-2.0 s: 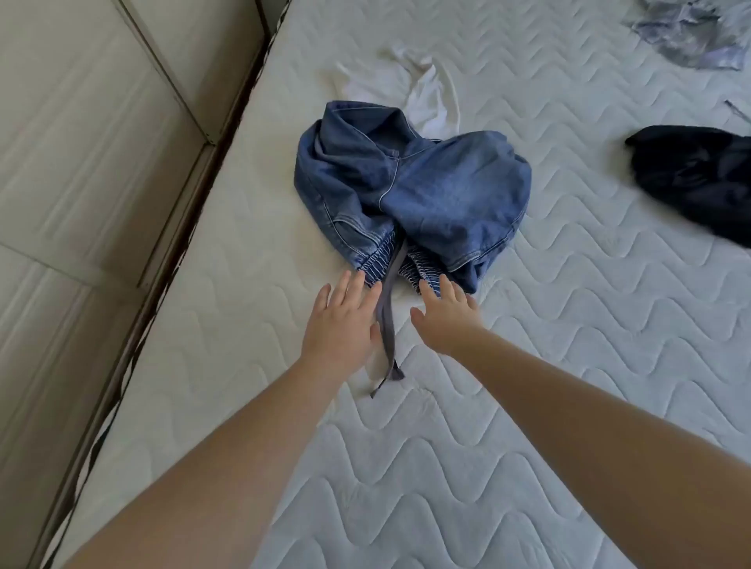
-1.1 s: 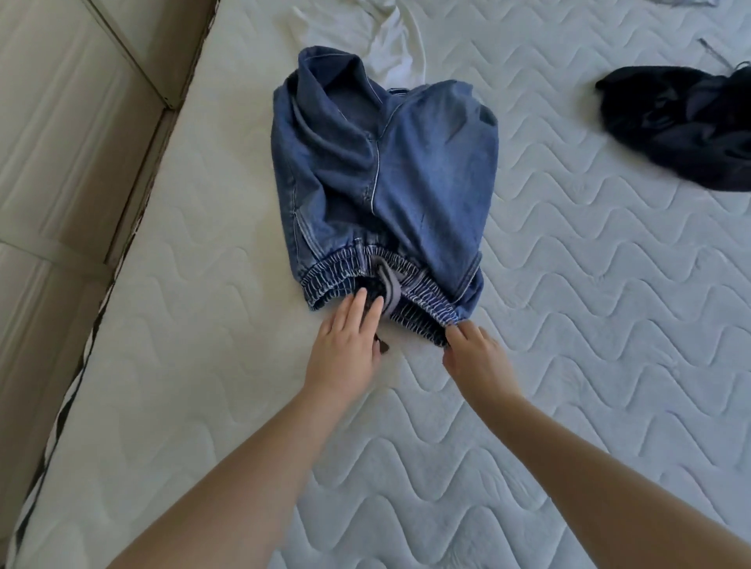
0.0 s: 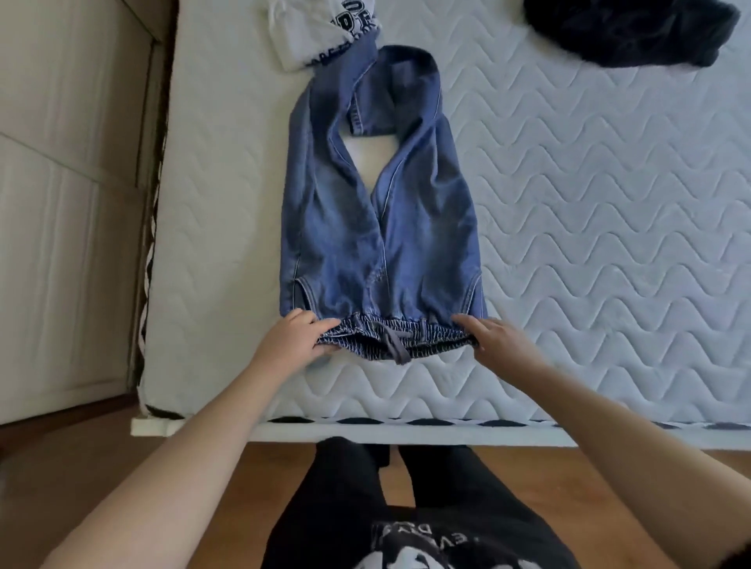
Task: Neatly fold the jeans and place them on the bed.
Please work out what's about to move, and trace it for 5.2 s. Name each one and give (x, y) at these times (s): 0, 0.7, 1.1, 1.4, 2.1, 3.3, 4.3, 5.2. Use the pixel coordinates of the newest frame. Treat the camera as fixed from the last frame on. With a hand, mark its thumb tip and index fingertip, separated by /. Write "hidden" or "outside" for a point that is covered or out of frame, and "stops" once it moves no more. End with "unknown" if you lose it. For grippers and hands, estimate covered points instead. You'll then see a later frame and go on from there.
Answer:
blue denim jeans: (381, 223) (386, 223) (377, 217) (381, 209) (379, 203) (359, 184) (392, 214) (403, 315)
left hand: (332, 344)/(337, 314) (352, 350)/(332, 359) (350, 348)/(337, 364) (354, 350)/(343, 347) (357, 352)/(335, 364) (353, 379)/(350, 354) (355, 360)/(349, 355) (297, 439)/(327, 414)
right hand: (481, 343)/(459, 320) (493, 334)/(490, 313) (421, 356)/(431, 355) (415, 352)/(420, 340) (408, 295)/(415, 315) (393, 172)/(351, 215) (440, 367)/(451, 321) (498, 442)/(494, 430)

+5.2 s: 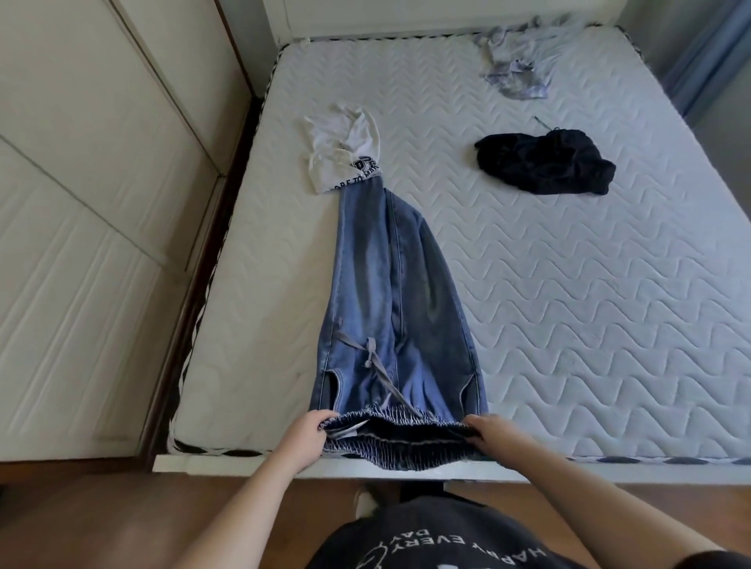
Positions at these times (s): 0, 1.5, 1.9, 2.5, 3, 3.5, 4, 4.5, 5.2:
blue denim jeans: (395, 323) (415, 163) (441, 53) outside (556, 43) (554, 87) (522, 140) (448, 237) (477, 280)
left hand: (316, 427)/(339, 411) outside outside outside outside outside outside outside (467, 62)/(467, 25)
right hand: (471, 435)/(469, 429) (528, 106)/outside outside outside outside outside outside (592, 44)/(530, 26) (622, 10)/(587, 33)

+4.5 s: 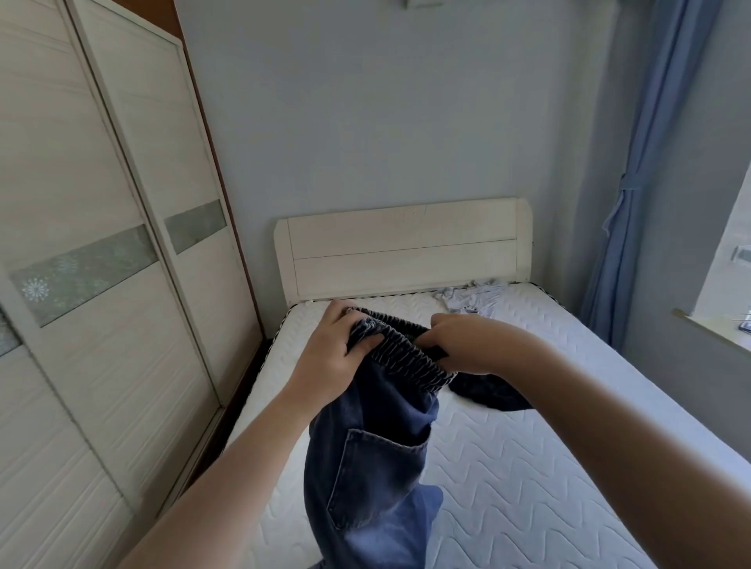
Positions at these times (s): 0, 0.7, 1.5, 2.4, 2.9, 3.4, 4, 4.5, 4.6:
blue denim jeans: (373, 469) (395, 502) (380, 510) (394, 513) (376, 510) (398, 500) (393, 498) (397, 480) (406, 467)
left hand: (377, 334)/(371, 327) (370, 371)/(368, 357) (357, 361)/(359, 353) (359, 391)/(360, 366) (355, 381)/(361, 367) (374, 403)/(381, 341) (398, 370)/(398, 358) (379, 347)/(389, 332) (373, 343)/(381, 327)
right hand: (433, 357)/(406, 347) (434, 349)/(429, 353) (426, 382)/(444, 392) (410, 364)/(422, 357) (398, 412)/(425, 382) (392, 372)/(412, 332) (422, 476)/(422, 437) (449, 503)/(450, 501) (461, 479)/(459, 474)

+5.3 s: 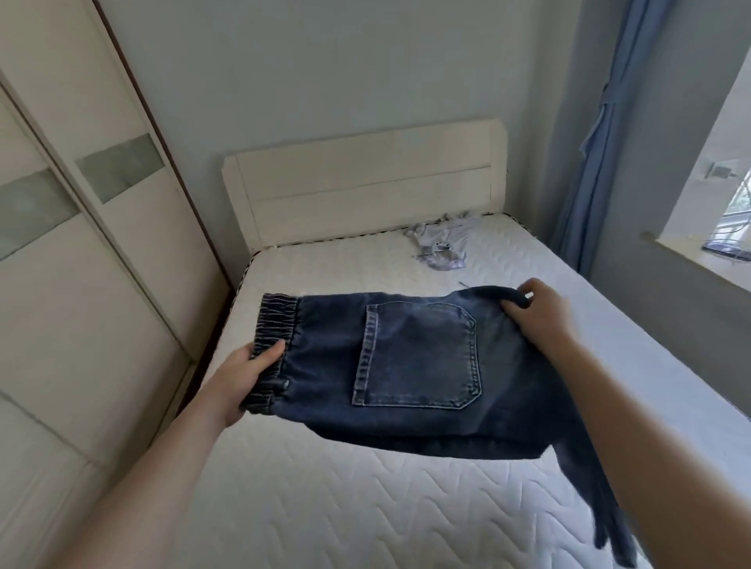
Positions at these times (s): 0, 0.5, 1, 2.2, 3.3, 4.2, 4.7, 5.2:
blue denim jeans: (481, 375) (437, 494) (412, 508) (401, 520) (388, 529) (382, 533) (377, 528) (383, 505)
left hand: (288, 340)/(291, 345) (274, 507)/(274, 506) (263, 522)/(259, 525) outside (414, 554)/(413, 561) outside (500, 488)/(495, 470) (482, 444)/(480, 443)
right hand: (502, 300)/(514, 298) (419, 442)/(429, 448) (385, 485)/(385, 491) (399, 517)/(409, 528) (479, 528)/(470, 528) outside (590, 518)/(608, 535) (582, 431)/(584, 419)

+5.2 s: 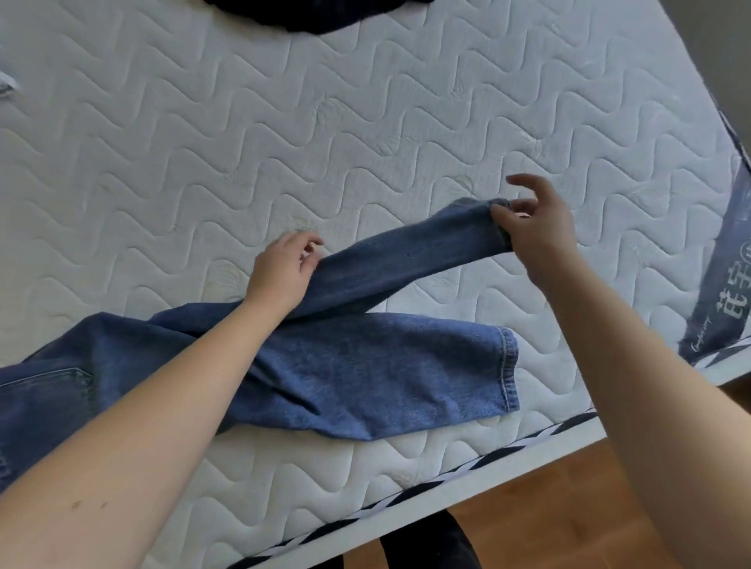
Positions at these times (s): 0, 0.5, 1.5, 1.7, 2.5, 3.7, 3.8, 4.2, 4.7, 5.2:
blue denim jeans: (176, 364) (194, 357) (258, 368) (280, 366) (211, 355) (214, 341) (215, 342) (225, 337) (219, 355) (224, 355)
left hand: (317, 251)/(317, 247) (350, 284)/(339, 250) (385, 226)/(400, 219) (381, 210)/(381, 192) (250, 389)/(271, 393) (12, 385)/outside (18, 422)/outside (233, 409)/(218, 376) (243, 452)/(244, 447) (357, 361)/(352, 339)
right hand: (494, 205)/(504, 179) (466, 257)/(473, 238) (520, 252)/(536, 272) (516, 245)/(519, 230) (328, 427)/(334, 432) (297, 370)/(303, 362) (315, 364)/(320, 363) (338, 348)/(338, 349) (379, 358)/(381, 360) (465, 285)/(498, 259)

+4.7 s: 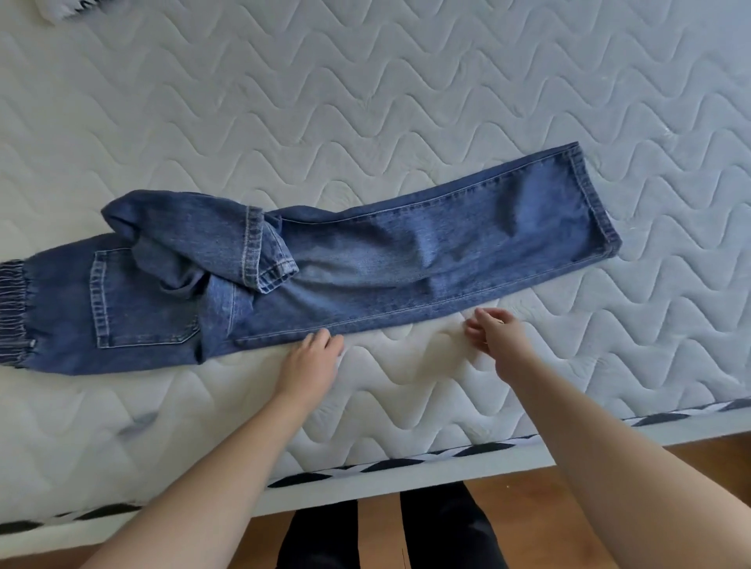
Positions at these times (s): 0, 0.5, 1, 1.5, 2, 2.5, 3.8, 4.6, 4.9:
blue denim jeans: (311, 276) (316, 276) (331, 276) (333, 273) (330, 263) (443, 280) (370, 275) (345, 274) (340, 273)
left hand: (325, 369)/(329, 363) (453, 309)/(450, 287) (462, 301)/(464, 295) (428, 325)/(435, 313) (502, 285)/(494, 282) (594, 199)/(581, 191) (456, 225)/(452, 202) (356, 227)/(336, 200) (310, 203)/(304, 201)
right hand: (475, 311)/(474, 314) (577, 258)/(614, 240) (615, 244)/(620, 247) (614, 258)/(612, 262) (623, 252)/(624, 261) (620, 281)/(633, 298) (518, 290)/(513, 311) (412, 306)/(402, 331) (397, 319)/(394, 329)

